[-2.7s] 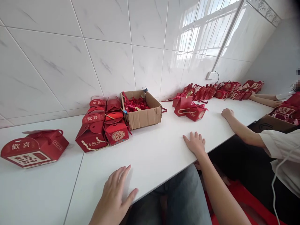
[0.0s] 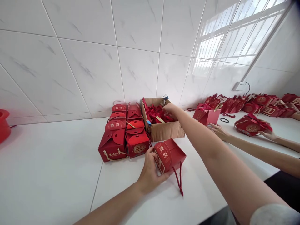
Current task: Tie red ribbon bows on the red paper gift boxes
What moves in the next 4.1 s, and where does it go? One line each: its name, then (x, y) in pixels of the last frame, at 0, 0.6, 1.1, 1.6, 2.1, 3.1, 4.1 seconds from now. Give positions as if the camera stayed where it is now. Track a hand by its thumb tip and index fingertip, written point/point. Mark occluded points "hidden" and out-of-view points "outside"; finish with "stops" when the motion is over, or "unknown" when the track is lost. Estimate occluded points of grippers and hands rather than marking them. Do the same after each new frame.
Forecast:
red satin ribbon: hidden (214, 110) (206, 149) (193, 143) (192, 148) (194, 154) (194, 155)
left hand: (169, 173)/(159, 160) (169, 169)/(158, 156) (169, 168)/(158, 155) (167, 170)/(157, 154) (166, 171)/(157, 148) (167, 173)/(159, 149) (167, 175)/(160, 149)
right hand: (160, 107)/(161, 108) (224, 125)/(217, 127) (219, 162)/(221, 164) (188, 133)/(187, 135) (191, 140)/(191, 138) (191, 149)/(190, 148) (188, 151)/(186, 149)

